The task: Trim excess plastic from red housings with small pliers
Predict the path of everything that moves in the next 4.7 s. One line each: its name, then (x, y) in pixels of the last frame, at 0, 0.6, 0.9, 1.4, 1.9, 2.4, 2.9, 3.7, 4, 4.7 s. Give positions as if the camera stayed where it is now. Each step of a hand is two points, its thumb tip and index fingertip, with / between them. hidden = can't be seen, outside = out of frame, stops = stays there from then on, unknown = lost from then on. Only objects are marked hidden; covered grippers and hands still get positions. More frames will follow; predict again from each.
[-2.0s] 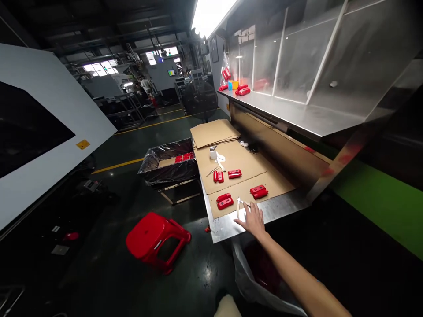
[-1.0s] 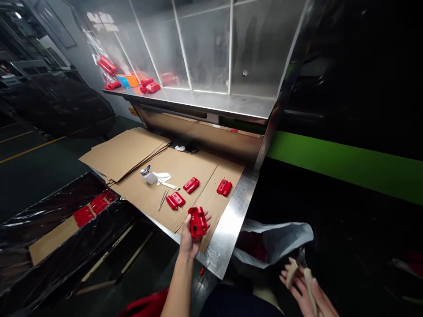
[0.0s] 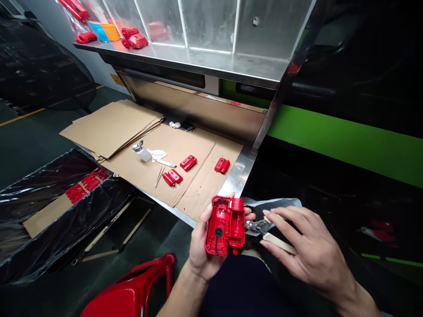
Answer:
small pliers with cream handles: (270, 231) (271, 230) (270, 231) (268, 227) (268, 230) (271, 224) (247, 231) (245, 231) (242, 232) (261, 230)
red plastic housing: (226, 226) (225, 224) (225, 224) (226, 225) (226, 226) (224, 226) (228, 231) (231, 226) (230, 222) (249, 256)
left hand: (213, 205)/(238, 200) (212, 202)/(240, 198) (213, 203)/(240, 199) (211, 203)/(236, 196) (212, 205)/(241, 203) (207, 206)/(227, 192) (217, 226)/(214, 200) (225, 232)/(218, 199) (227, 234)/(218, 201) (239, 238)/(249, 216)
right hand: (268, 238)/(268, 214) (272, 239)/(272, 212) (273, 239)/(273, 212) (274, 236)/(271, 210) (275, 235)/(271, 217) (285, 232)/(267, 215) (246, 241)/(245, 216) (244, 238)/(242, 215) (242, 237)/(239, 220) (250, 226)/(250, 222)

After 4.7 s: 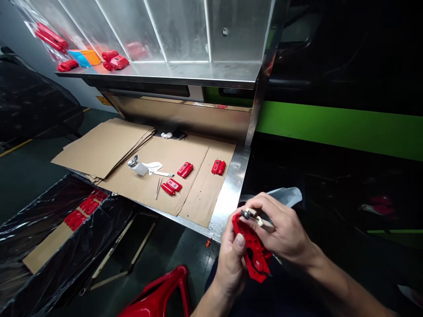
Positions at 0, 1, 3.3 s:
small pliers with cream handles: (257, 219) (302, 164) (238, 238)
red plastic housing: (252, 247) (224, 217) (239, 225)
left hand: (239, 231)/(247, 210) (206, 202)/(218, 190) (230, 199)/(261, 217)
right hand: (248, 219)/(247, 214) (296, 169)/(300, 166) (258, 232)/(246, 223)

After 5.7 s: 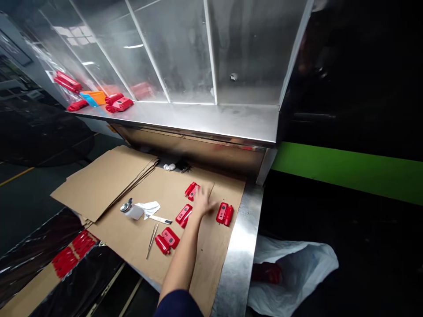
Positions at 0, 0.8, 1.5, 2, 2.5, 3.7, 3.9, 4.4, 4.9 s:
red plastic housing: (225, 214) (246, 295) outside outside outside outside outside outside outside
left hand: (217, 203)/(210, 187) (211, 279)/(242, 253) outside outside outside unknown

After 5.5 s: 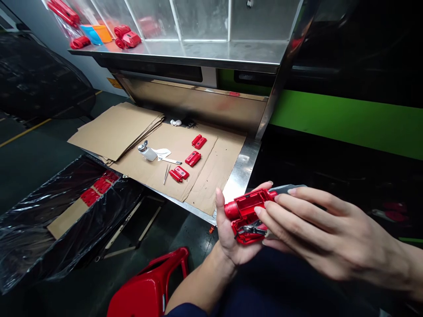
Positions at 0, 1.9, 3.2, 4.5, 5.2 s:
small pliers with cream handles: (259, 230) hidden (236, 196) (256, 196) (347, 172)
red plastic housing: (249, 215) (237, 194) (221, 210) (240, 214) (222, 197)
left hand: (217, 188)/(268, 184) (199, 190)/(233, 171) (220, 253)/(200, 189) (212, 223)/(221, 189) (195, 184)/(223, 176)

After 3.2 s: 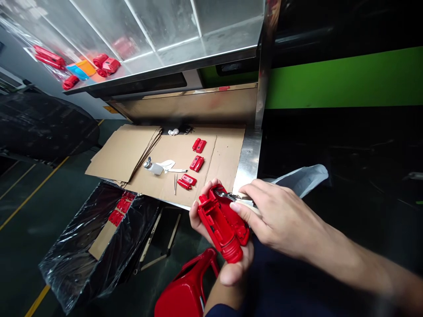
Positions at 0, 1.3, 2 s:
small pliers with cream handles: (239, 200) (260, 196) (364, 144)
red plastic housing: (223, 222) (245, 221) (227, 202)
left hand: (224, 276)/(201, 200) (217, 237)/(222, 197) (198, 194)/(224, 180)
right hand: (237, 204)/(240, 204) (262, 197)/(256, 196) (351, 147)/(350, 145)

